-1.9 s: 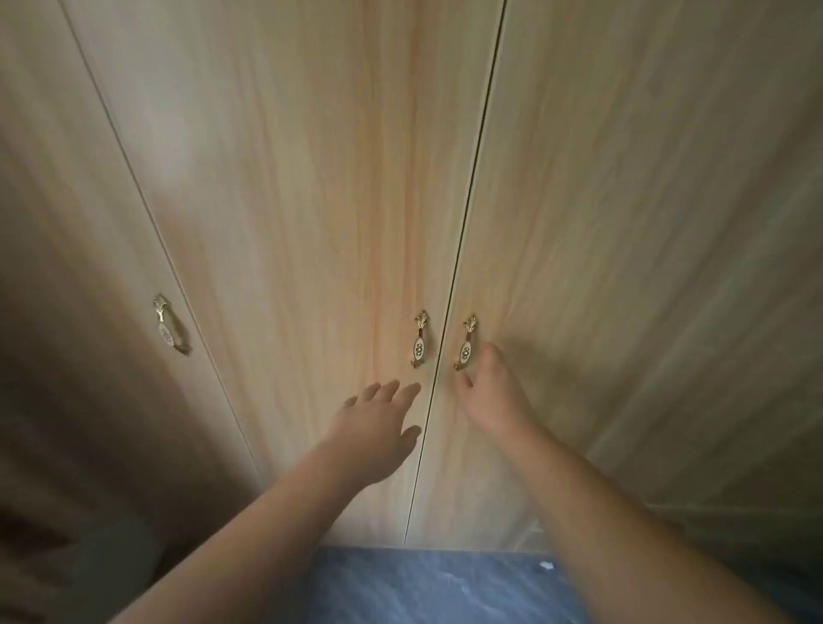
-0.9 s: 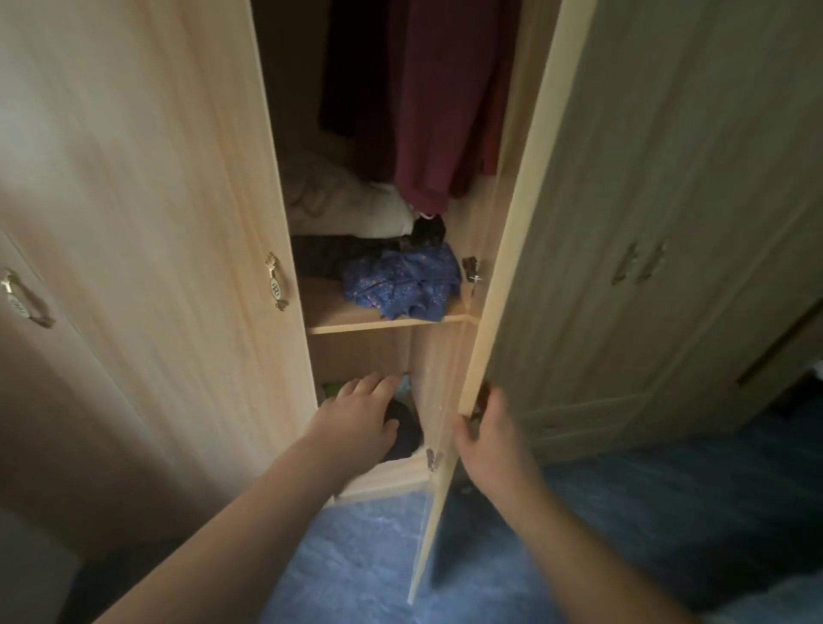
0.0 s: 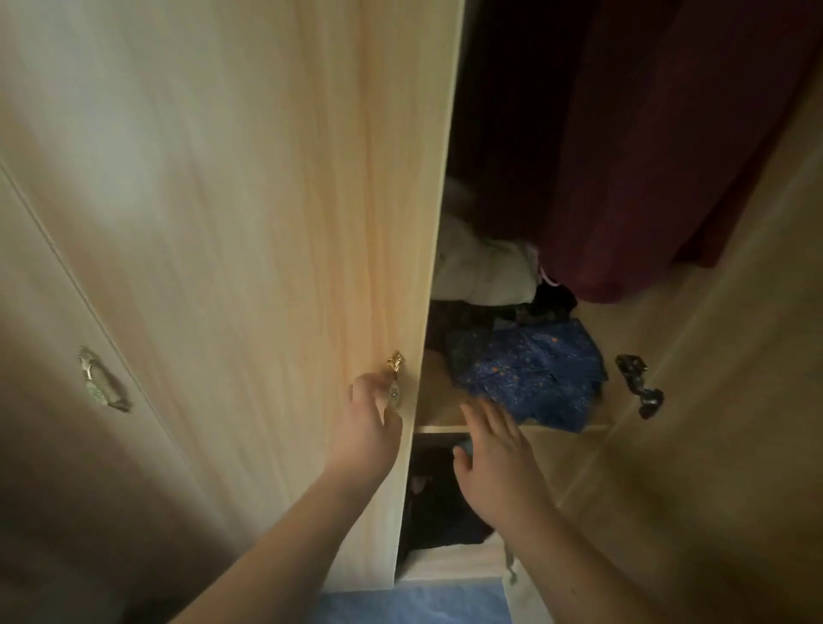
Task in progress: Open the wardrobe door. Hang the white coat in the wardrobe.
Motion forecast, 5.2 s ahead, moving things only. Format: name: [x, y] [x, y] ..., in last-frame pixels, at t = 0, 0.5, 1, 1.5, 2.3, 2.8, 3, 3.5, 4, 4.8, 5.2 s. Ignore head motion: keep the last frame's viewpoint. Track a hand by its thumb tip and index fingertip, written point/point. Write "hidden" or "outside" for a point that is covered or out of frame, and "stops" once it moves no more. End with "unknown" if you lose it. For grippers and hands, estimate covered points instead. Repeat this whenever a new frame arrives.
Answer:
wooden wardrobe door: [264, 296] [267, 323] [19, 497] outside hidden hidden hidden hidden hidden hidden hidden
left hand: [394, 406]/[385, 378] [394, 458]/[386, 413] outside outside unknown
right hand: [456, 444]/[464, 399] [452, 475]/[460, 422] outside outside unknown

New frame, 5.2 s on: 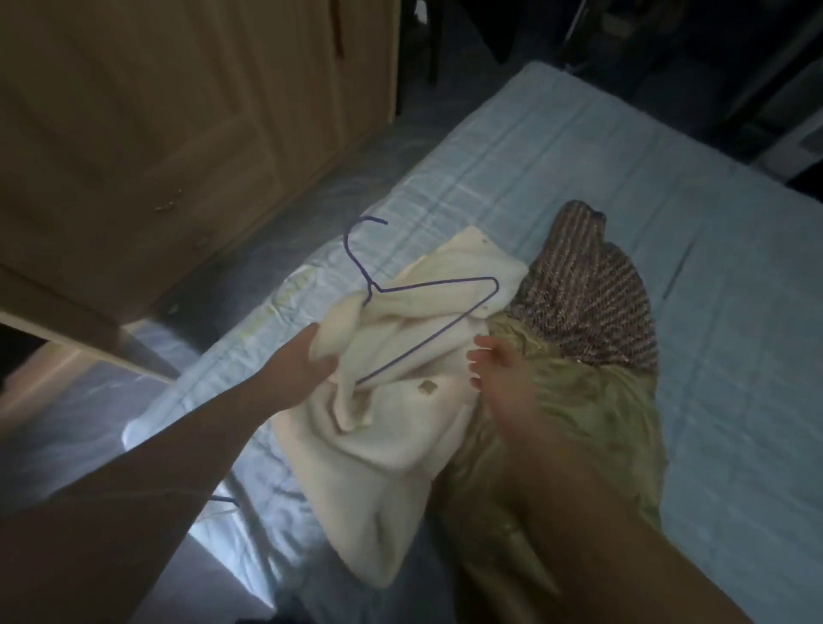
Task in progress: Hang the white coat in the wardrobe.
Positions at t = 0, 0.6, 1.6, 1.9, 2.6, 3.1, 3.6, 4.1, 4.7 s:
white coat: [392, 392] [374, 378] [426, 376] [526, 426] outside outside hidden hidden hidden
purple hanger: [392, 315] [366, 308] [439, 251] [546, 236] outside hidden hidden hidden hidden
left hand: [345, 362]/[329, 334] [318, 327]/[310, 314] [338, 287]/[346, 258] [408, 257]/[425, 201] outside/[718, 379] unknown
right hand: [480, 369]/[474, 350] [438, 312]/[451, 290] [734, 301]/[727, 290] outside outside unknown

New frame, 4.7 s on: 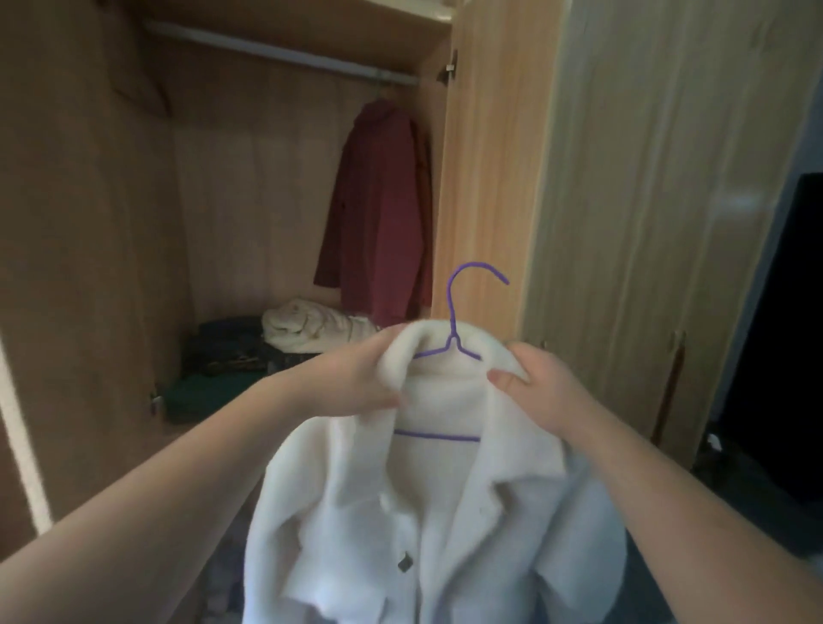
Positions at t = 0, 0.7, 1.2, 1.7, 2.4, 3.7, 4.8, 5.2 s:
white coat: [431, 489] [357, 403] [318, 303] [262, 245] [204, 141] [200, 188] hidden hidden
purple hanger: [453, 347] [369, 300] [319, 220] [261, 177] [214, 87] [217, 110] hidden hidden
left hand: [400, 396]/[419, 331] [337, 319]/[333, 293] [287, 241]/[274, 229] [234, 191]/[215, 190] [183, 79]/[167, 78] [235, 214]/[229, 200] [441, 474]/[444, 452] outside
right hand: [487, 372]/[489, 366] [395, 321]/[399, 326] [334, 235]/[340, 241] [276, 191]/[282, 192] [224, 131]/[219, 115] [261, 208]/[257, 194] [489, 498]/[504, 480] outside

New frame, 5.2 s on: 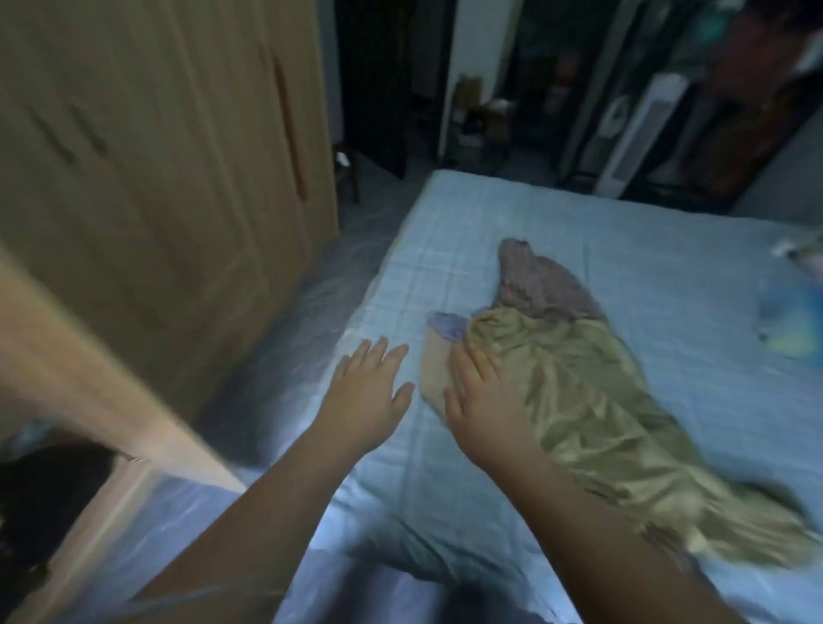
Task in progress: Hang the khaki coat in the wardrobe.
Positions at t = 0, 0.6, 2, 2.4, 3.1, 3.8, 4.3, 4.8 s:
khaki coat: [598, 425] [598, 425] [579, 388] [591, 382] [592, 389] [620, 392] [601, 399] [589, 398]
left hand: [414, 379]/[404, 342] [568, 374]/[560, 354] [538, 360]/[535, 356] [549, 361]/[549, 360] [591, 408]/[601, 401] [608, 377]/[599, 382] [565, 411]/[571, 412] [575, 400]/[570, 399]
right hand: [451, 388]/[460, 354] [614, 399]/[622, 375] [554, 367]/[554, 364] [566, 371]/[566, 372] [612, 419]/[605, 417] [723, 481]/[717, 467] [699, 456]/[688, 454] [717, 441]/[707, 447]

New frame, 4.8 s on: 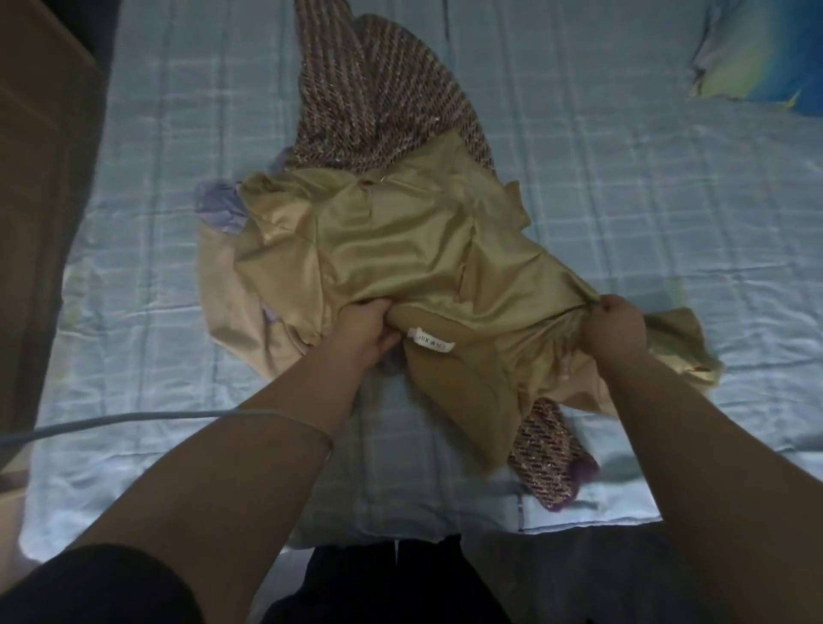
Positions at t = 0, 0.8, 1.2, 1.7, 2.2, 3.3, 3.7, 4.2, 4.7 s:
khaki coat: [431, 277] [472, 249] [479, 241] [464, 253] [464, 265] hidden hidden hidden hidden
pink hanger: hidden [405, 335] [445, 303] [434, 339] [438, 347] hidden hidden hidden hidden
left hand: [397, 302]/[395, 298] [449, 196]/[431, 219] [436, 206]/[456, 202] [408, 287]/[419, 263] [403, 287]/[405, 275] unknown
right hand: [597, 309]/[586, 316] [456, 347]/[491, 325] [561, 296]/[561, 282] [476, 333]/[485, 307] [479, 343]/[483, 329] unknown

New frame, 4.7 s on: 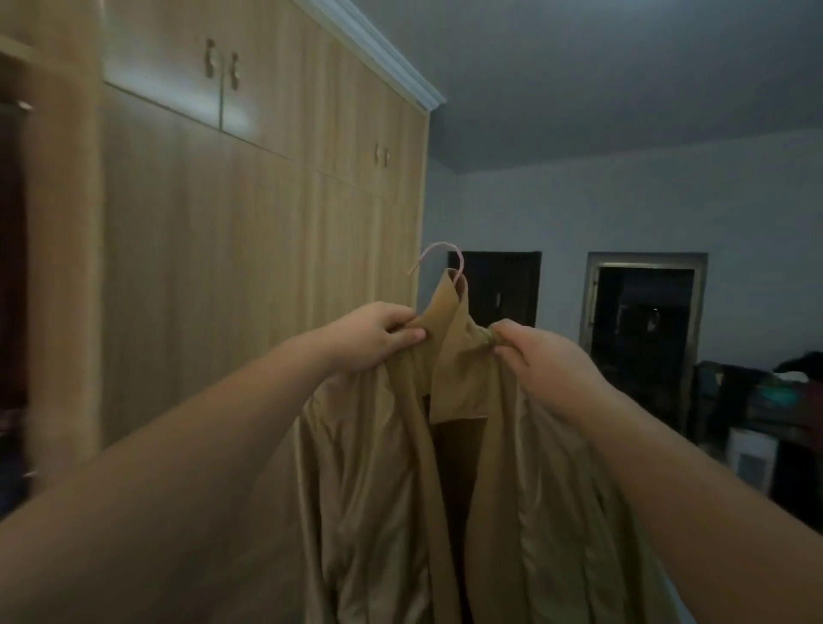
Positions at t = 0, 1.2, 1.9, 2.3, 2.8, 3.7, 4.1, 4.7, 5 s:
khaki coat: [450, 476] outside outside outside outside outside outside outside outside
pink hanger: [457, 273] outside outside outside outside outside outside outside outside
left hand: [426, 331]/[425, 341] outside outside outside outside outside outside outside outside
right hand: [494, 348]/[486, 341] outside outside outside outside outside outside outside outside

